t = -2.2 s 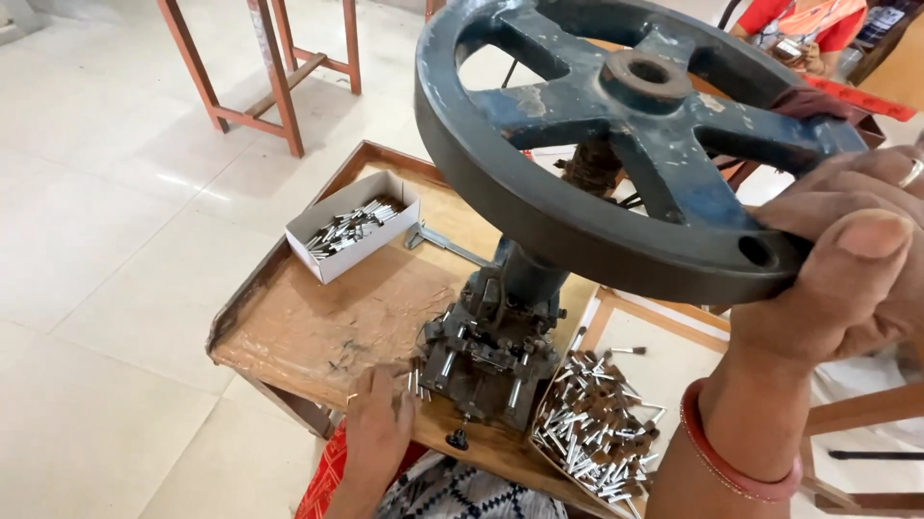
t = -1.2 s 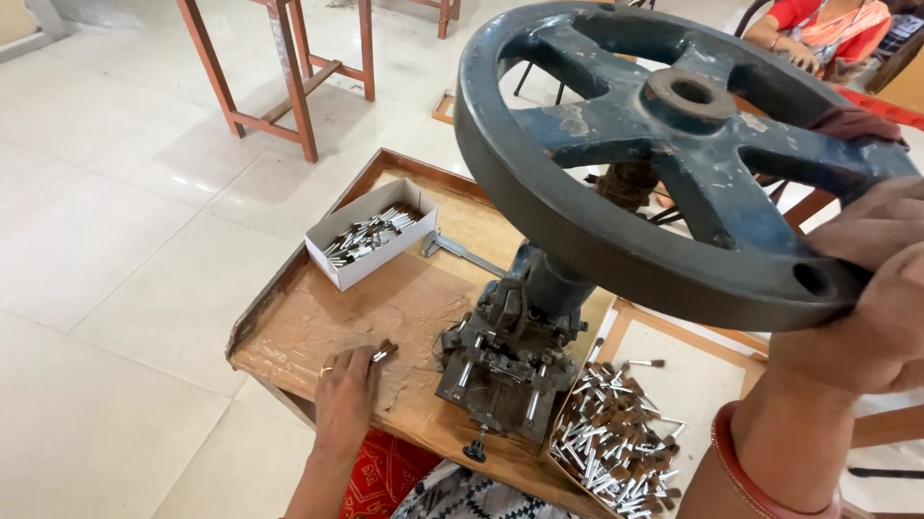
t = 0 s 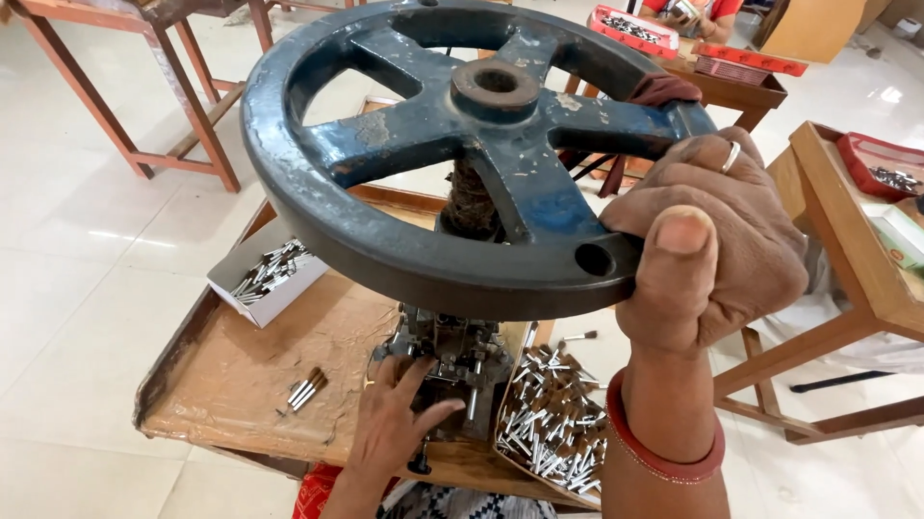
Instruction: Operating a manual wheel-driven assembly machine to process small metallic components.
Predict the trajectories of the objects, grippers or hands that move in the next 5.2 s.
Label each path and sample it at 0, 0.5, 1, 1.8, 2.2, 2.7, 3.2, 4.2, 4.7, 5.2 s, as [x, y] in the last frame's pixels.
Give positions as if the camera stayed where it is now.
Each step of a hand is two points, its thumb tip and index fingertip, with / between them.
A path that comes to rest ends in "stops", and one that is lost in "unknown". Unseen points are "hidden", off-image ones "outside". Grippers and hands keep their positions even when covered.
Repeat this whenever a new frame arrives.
blue spoked metal handwheel: [494, 99] [494, 119] [467, 98] [472, 104] [481, 98] [478, 94] [467, 113] [480, 98] [477, 102] [489, 98]
small brush with metal ferrule: [297, 391] [297, 391] [297, 391] [346, 376] hidden hidden hidden hidden hidden hidden
small brush with metal ferrule: [309, 394] [309, 394] [309, 394] [309, 394] [309, 394] [309, 394] [309, 394] [313, 400] [339, 392] hidden
left hand: [455, 403]/[431, 362] [448, 406]/[440, 377] [482, 394]/[494, 380] [346, 395]/[341, 387] [449, 390]/[427, 367] [452, 415]/[435, 373] [452, 397]/[440, 379] [323, 403]/[313, 388] [335, 406]/[330, 398] [454, 383]/[428, 369]
right hand: [694, 214]/[608, 227] [438, 223]/[489, 286] [686, 189]/[616, 208] [663, 210]/[597, 212] [655, 207]/[592, 220] [659, 194]/[598, 217] [398, 241]/[466, 271] [682, 204]/[608, 208] [705, 171]/[626, 197] [686, 175]/[613, 199]

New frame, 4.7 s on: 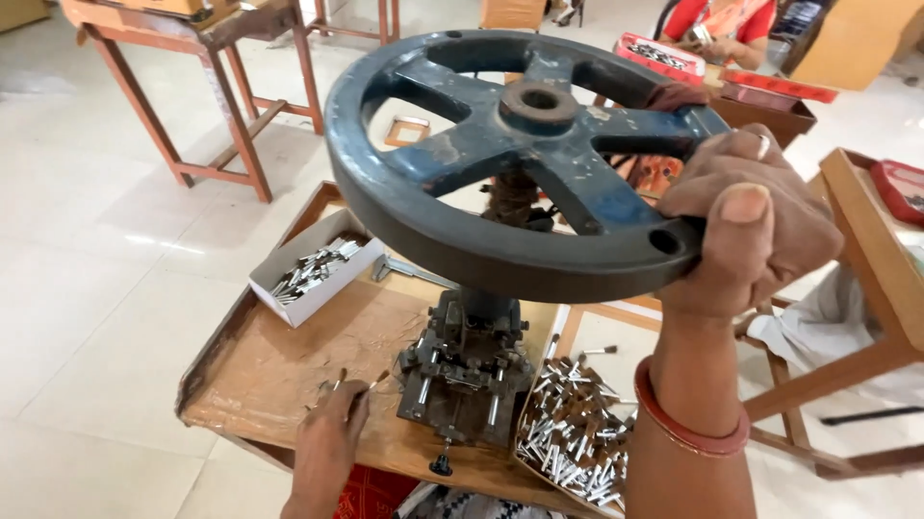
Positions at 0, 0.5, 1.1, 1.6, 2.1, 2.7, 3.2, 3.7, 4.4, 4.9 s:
small brush with metal ferrule: [339, 379] [339, 379] [339, 379] [339, 379] [339, 379] [339, 379] [336, 380] [458, 370] hidden hidden
left hand: [366, 398]/[362, 390] [481, 385]/[456, 370] [480, 413]/[463, 370] [476, 394]/[467, 372] [544, 444]/[551, 427] [494, 401]/[508, 383] [334, 389]/[328, 382] [460, 376]/[451, 371] [472, 403]/[461, 370] [474, 390]/[476, 379]
right hand: [750, 185]/[670, 209] [732, 188]/[657, 210] [722, 192]/[651, 217] [430, 217]/[495, 264] [719, 207]/[648, 211] [731, 199]/[662, 217] [724, 191]/[658, 215] [727, 191]/[657, 222] [687, 202]/[643, 239] [665, 210]/[628, 232]

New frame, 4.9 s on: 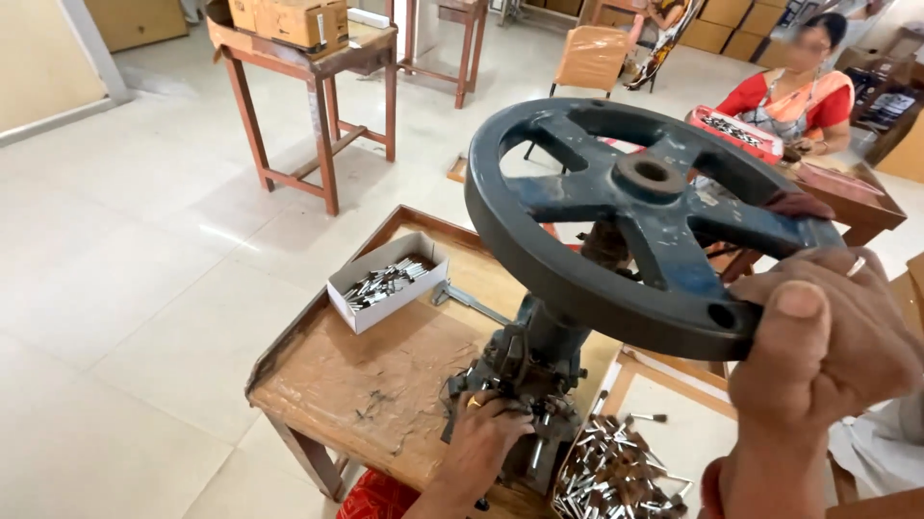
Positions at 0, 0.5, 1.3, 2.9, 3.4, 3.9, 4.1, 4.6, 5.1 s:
blue spoked metal handwheel: [647, 185] [656, 182] hidden hidden hidden [672, 196] [657, 191] [656, 192] [665, 204]
handful of small metal-ferrule brushes: [383, 284] [383, 284] [412, 276] [407, 278] [443, 323] [423, 384] [413, 394] stops
left hand: [524, 432]/[528, 421] [609, 499]/[602, 487] [399, 298]/[396, 286] [392, 286]/[389, 277] [424, 343]/[421, 322] [437, 408]/[416, 363] [445, 418]/[420, 364] [449, 433]/[430, 363] [450, 427]/[440, 369]

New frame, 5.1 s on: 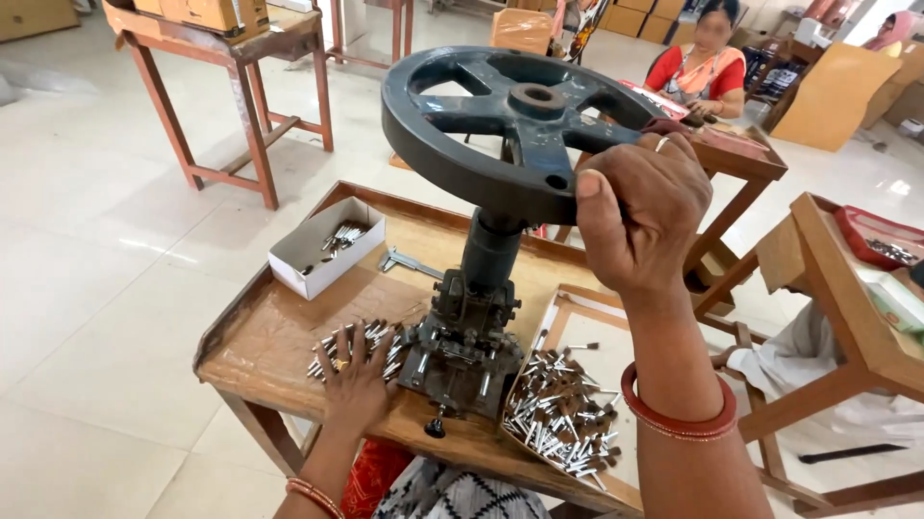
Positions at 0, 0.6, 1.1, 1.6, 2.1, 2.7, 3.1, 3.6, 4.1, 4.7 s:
blue spoked metal handwheel: [534, 108] [525, 112] [531, 113] [534, 113] [535, 110] [540, 101] [550, 108] [548, 126] [545, 113] [545, 113]
small brush with metal ferrule: hidden hidden hidden [320, 347] [454, 361] hidden hidden hidden hidden hidden
left hand: [401, 382]/[387, 328] [402, 386]/[392, 336] [321, 358]/[313, 338] [323, 362]/[314, 360] [459, 370]/[452, 361] [460, 392]/[456, 357] [465, 372]/[459, 354] [531, 472]/[534, 453] [509, 476]/[508, 469] [513, 471]/[518, 461]
right hand: [587, 169]/[593, 197] [536, 174]/[550, 209] [557, 178]/[574, 206] [648, 184]/[623, 190] [669, 171]/[631, 184] [601, 164]/[599, 227] [584, 180]/[594, 220] [479, 166]/[511, 195] [530, 280]/[545, 249] [524, 438]/[533, 386]

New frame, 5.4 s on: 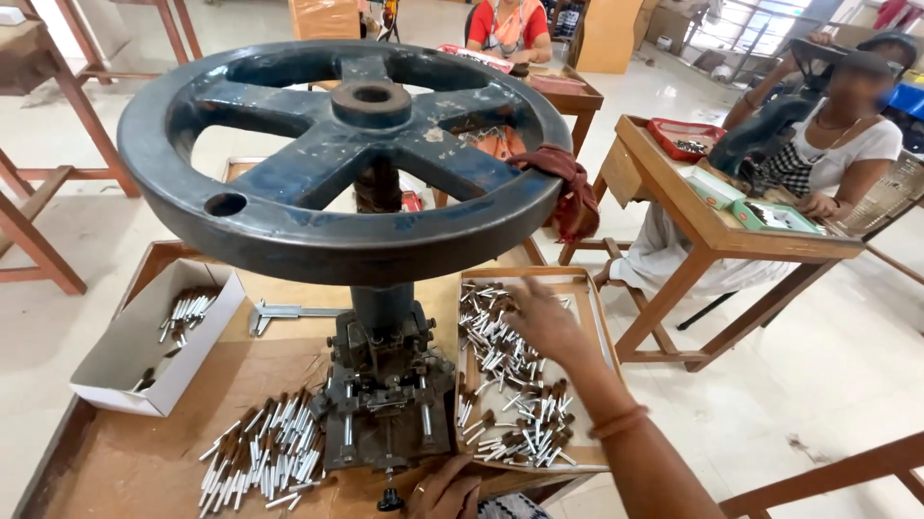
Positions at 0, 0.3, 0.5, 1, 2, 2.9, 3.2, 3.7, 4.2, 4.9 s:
blue spoked metal handwheel: [371, 112] [371, 112] [337, 96] [306, 107] [350, 94] [341, 87] [339, 97] [338, 98] [343, 88] [348, 105]
left hand: [477, 486]/[471, 483] [485, 477]/[482, 473] [450, 500]/[450, 493] [181, 455]/[181, 453] [400, 441]/[372, 395] [389, 419]/[411, 392] [348, 409]/[336, 425] [266, 445]/[263, 429] [399, 421]/[362, 386] [394, 422]/[377, 399]
right hand: [502, 313]/[510, 282] [586, 196]/[580, 182] [236, 209]/[298, 175] [181, 233]/[270, 204] [484, 201]/[443, 156] [510, 156]/[455, 161] [505, 162]/[439, 160] [473, 163]/[453, 136] [533, 117]/[472, 140] [183, 189]/[301, 244]

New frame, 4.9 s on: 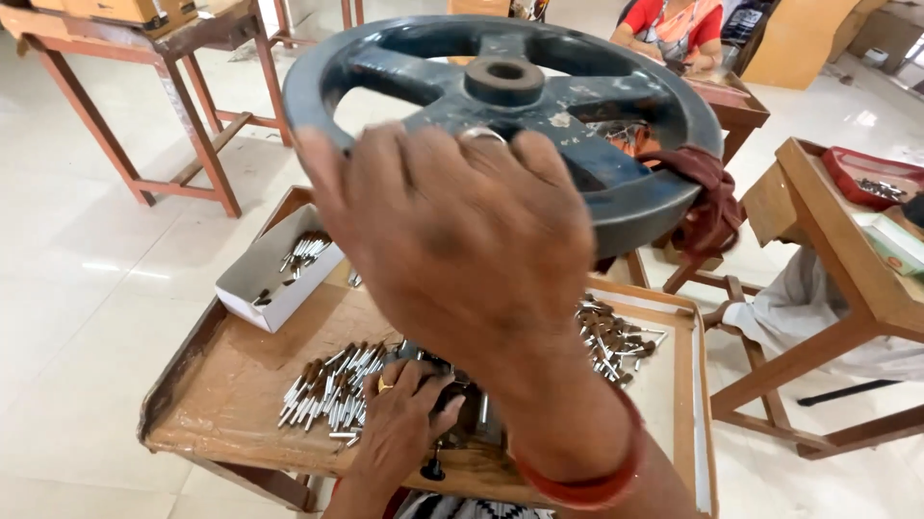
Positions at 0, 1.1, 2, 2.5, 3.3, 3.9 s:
blue spoked metal handwheel: [504, 88] [518, 81] [510, 59] [468, 71] [479, 66] [503, 69]
left hand: [460, 406]/[449, 379] [298, 390]/[291, 384] [457, 404]/[443, 368] [460, 396]/[472, 378] [502, 416]/[523, 383] [278, 403]/[272, 402]
right hand: [348, 143]/[430, 213] [714, 128]/[634, 153] [630, 118]/[576, 164] [649, 139]/[585, 152] [692, 116]/[625, 142] [742, 57]/[668, 127]

